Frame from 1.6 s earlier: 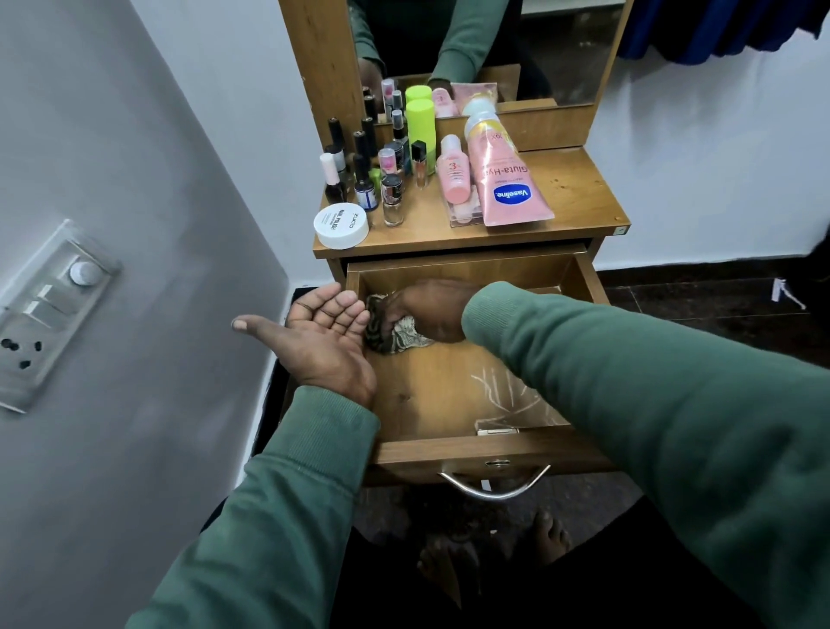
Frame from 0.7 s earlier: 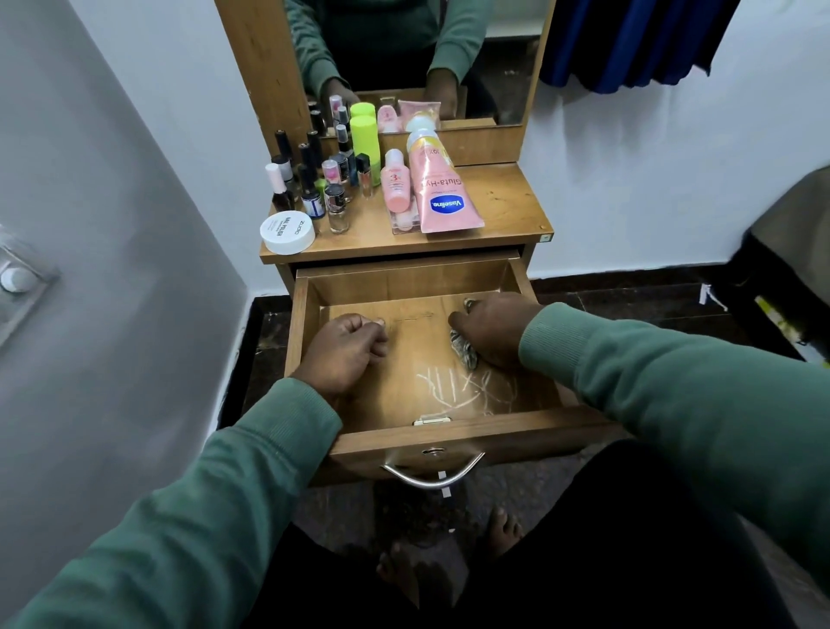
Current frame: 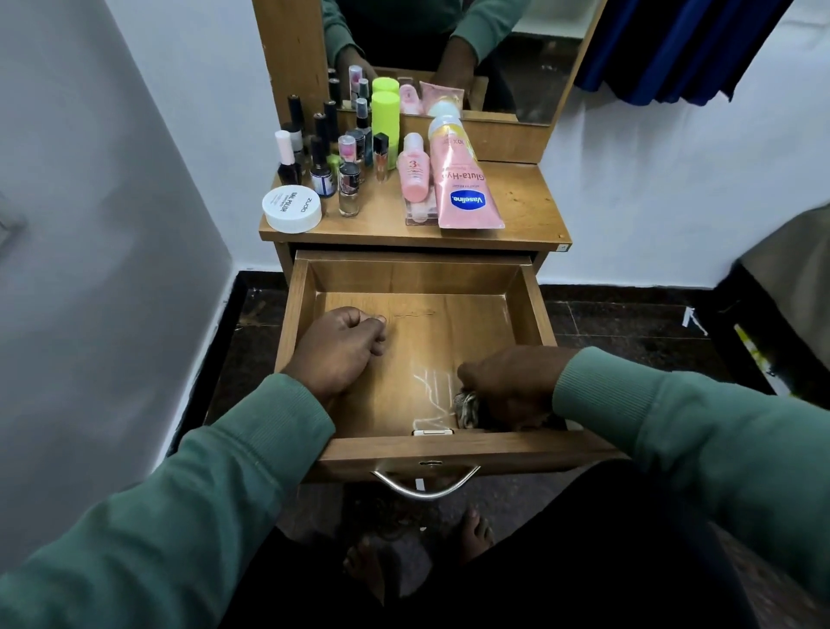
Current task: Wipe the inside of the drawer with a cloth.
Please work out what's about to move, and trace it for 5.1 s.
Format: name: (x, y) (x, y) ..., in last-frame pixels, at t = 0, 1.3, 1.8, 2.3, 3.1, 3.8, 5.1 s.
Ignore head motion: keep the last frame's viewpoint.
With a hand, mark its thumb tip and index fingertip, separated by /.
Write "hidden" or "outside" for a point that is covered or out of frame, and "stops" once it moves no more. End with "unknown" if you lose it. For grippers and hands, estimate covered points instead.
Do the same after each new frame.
green checkered cloth: (469, 409) (408, 359) (462, 387) (487, 380) (484, 388) (458, 361) (340, 321)
left hand: (381, 316)/(387, 336) (376, 315)/(384, 337) (375, 311)/(383, 335) (376, 309)/(383, 337) (375, 306)/(383, 337) (431, 333)/(435, 330) (228, 277)/(292, 270)
right hand: (485, 405)/(470, 382) (417, 356)/(398, 357) (458, 388)/(459, 402) (528, 406)/(502, 397) (521, 410)/(520, 396) (477, 331)/(455, 320) (336, 357)/(314, 297)

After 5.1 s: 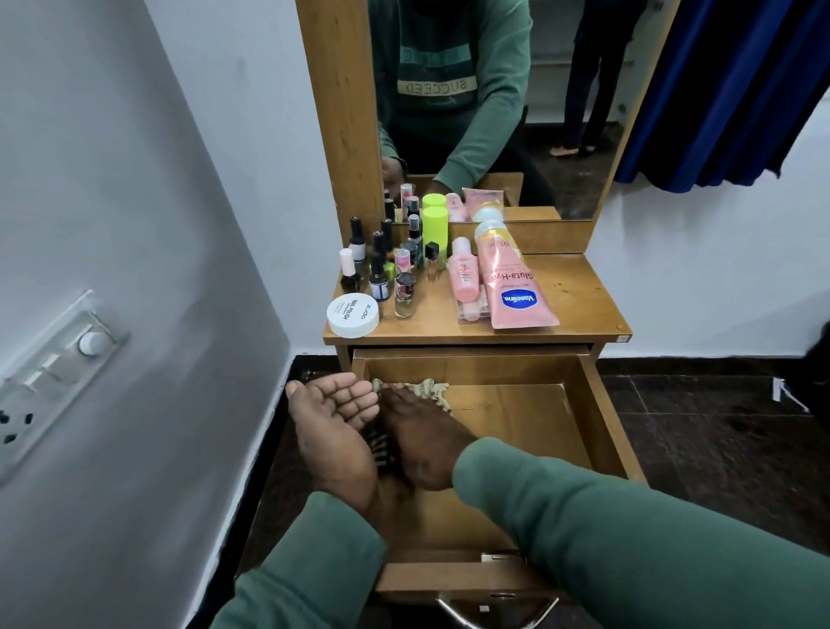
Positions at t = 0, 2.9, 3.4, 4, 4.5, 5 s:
green checkered cloth: (396, 418) hidden (414, 511) (376, 521) (431, 480) (420, 532)
right hand: (392, 456)/(370, 393) (593, 412)/(579, 410) (584, 407)/(575, 407) (572, 405)/(570, 397) (573, 406)/(564, 397) (566, 408)/(562, 400)

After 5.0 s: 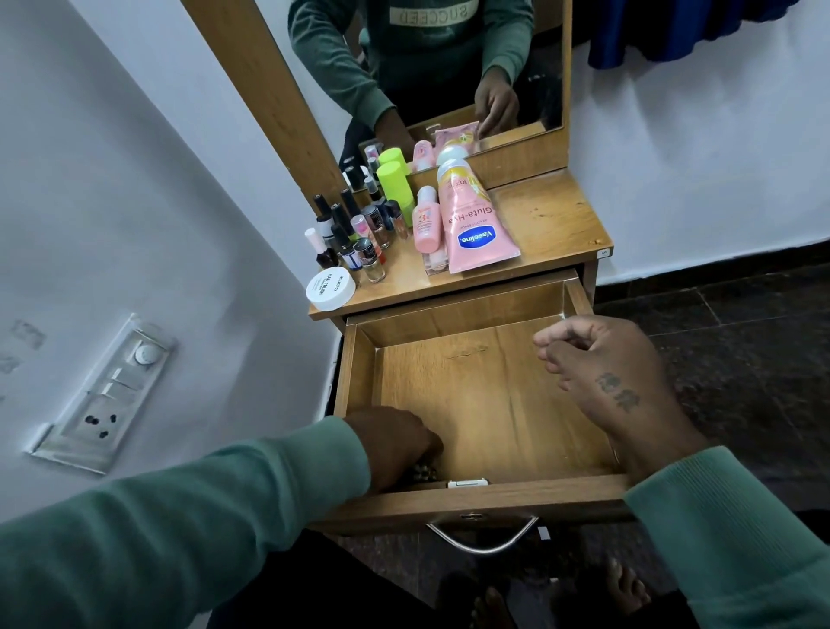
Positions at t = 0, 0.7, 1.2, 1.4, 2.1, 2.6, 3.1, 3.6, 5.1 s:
green checkered cloth: (421, 472) (426, 356) (518, 405) (564, 429) (463, 354) (505, 366) (527, 336) (609, 293) (538, 213)
beige nail polish bottle with black cap: hidden hidden hidden hidden hidden hidden hidden (452, 204) (353, 208)
left hand: (404, 461)/(430, 449) (406, 347)/(412, 344) (552, 366)/(558, 362) (543, 427)/(565, 418) (435, 343)/(447, 311) (447, 353)/(464, 337) (475, 372)/(480, 334) (590, 376)/(531, 279) (635, 287)/(598, 257)
right hand: (539, 338)/(530, 331) (541, 341)/(533, 344) (566, 334)/(551, 329) (569, 335)/(553, 334) (534, 317)/(511, 341) (504, 341)/(486, 340) (575, 270)/(546, 289) (687, 185)/(616, 207) (523, 213)/(519, 180)

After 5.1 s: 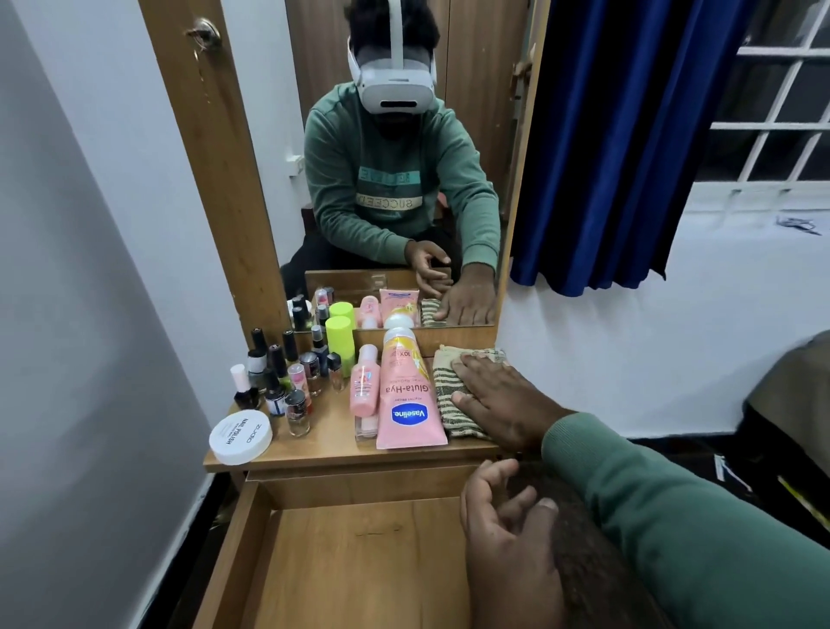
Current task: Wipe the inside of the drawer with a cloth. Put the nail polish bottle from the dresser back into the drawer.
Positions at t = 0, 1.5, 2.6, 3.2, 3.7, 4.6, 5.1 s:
green checkered cloth: (464, 386) (484, 379) stops
beige nail polish bottle with black cap: (292, 350) hidden hidden hidden (268, 537) (265, 501) (264, 504)
left hand: (557, 507)/(524, 464) (243, 355)/(254, 350) (242, 323)/(243, 326) (210, 357)/(217, 340) (258, 527)/(273, 504) (252, 514)/(267, 486) (252, 486)/(255, 490)
right hand: (455, 393)/(454, 359) (301, 341)/(295, 346) (264, 311)/(257, 317) (227, 351)/(222, 347) (281, 511)/(275, 515) (291, 501)/(271, 492) (291, 454)/(285, 445)

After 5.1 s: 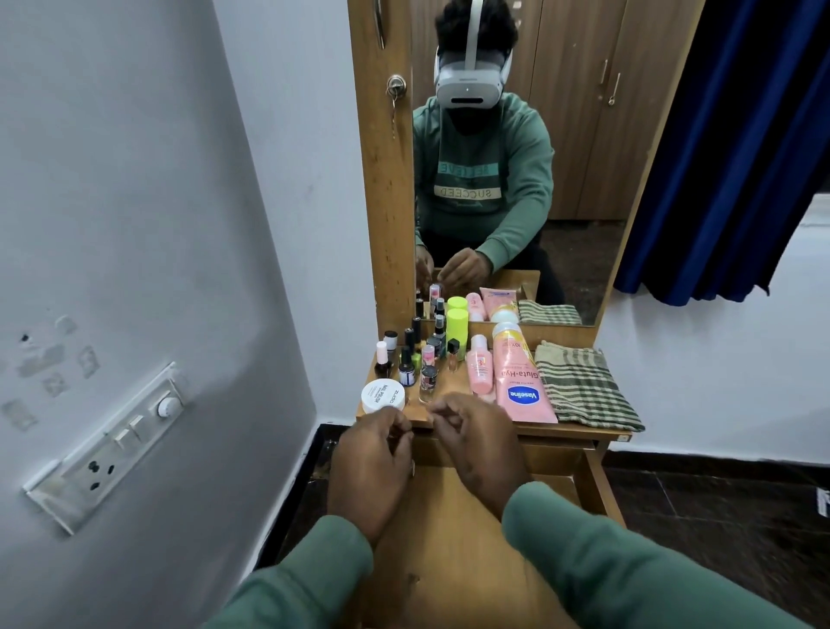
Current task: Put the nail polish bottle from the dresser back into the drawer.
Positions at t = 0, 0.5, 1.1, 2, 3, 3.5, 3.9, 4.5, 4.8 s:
yellow nail polish bottle with black cap: (416, 332) (416, 332) (417, 298) (431, 467) (427, 460) stops
left hand: (405, 433)/(410, 436) (403, 312)/(411, 307) (404, 283)/(413, 276) (412, 473)/(433, 454) (410, 489)/(424, 483) (420, 470)/(428, 470) (377, 312)/(382, 310) (389, 331)/(396, 330) (391, 334)/(393, 332)
right hand: (434, 413)/(427, 407) (434, 311)/(421, 310) (419, 278)/(425, 280) (435, 451)/(434, 454) (447, 466)/(438, 460) (433, 451)/(424, 446) (413, 316)/(406, 315) (403, 340)/(405, 336) (409, 334)/(406, 334)

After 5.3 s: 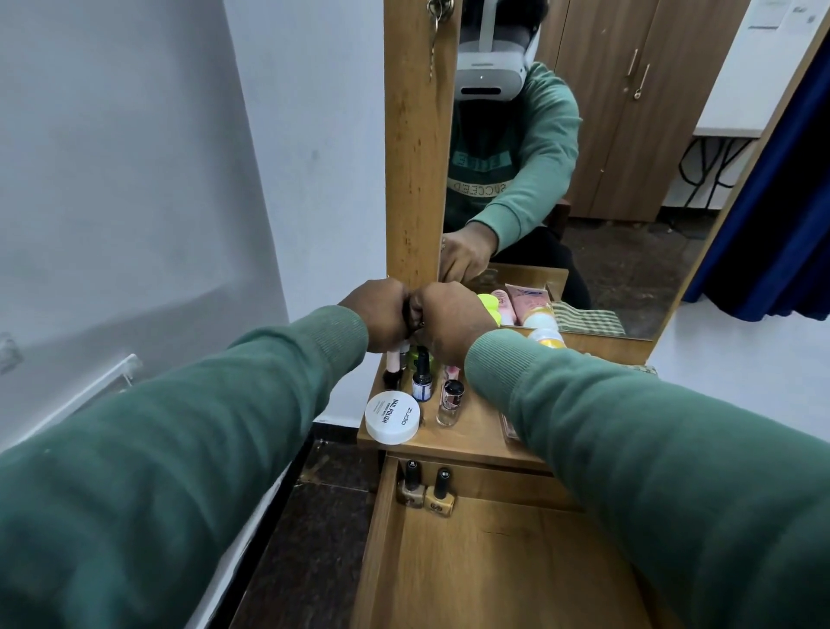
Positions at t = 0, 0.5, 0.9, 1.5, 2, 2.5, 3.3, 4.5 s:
green nail polish bottle: (429, 362) (421, 333) (444, 336) (441, 555) (433, 536) (434, 534) (441, 542) (441, 542)
dark nail polish bottle with pale label and black cap: (403, 345) (398, 328) (409, 322) hidden hidden hidden (413, 539) (413, 539)
dark nail polish bottle with white cap: (393, 371) (393, 371) (393, 371) (393, 371) (393, 371) (393, 371) (393, 371) (398, 344)
left hand: (400, 335)/(404, 334) (400, 307)/(405, 306) (414, 306)/(424, 283) (411, 523)/(435, 504) (406, 496)/(427, 482) (408, 508)/(413, 478) (414, 469)/(417, 472) (402, 348)/(405, 341)
right hand: (420, 336)/(415, 330) (422, 310)/(417, 303) (427, 301)/(418, 283) (439, 527)/(428, 524) (437, 513)/(433, 509) (435, 514)/(434, 506) (441, 453)/(441, 445) (418, 348)/(415, 341)

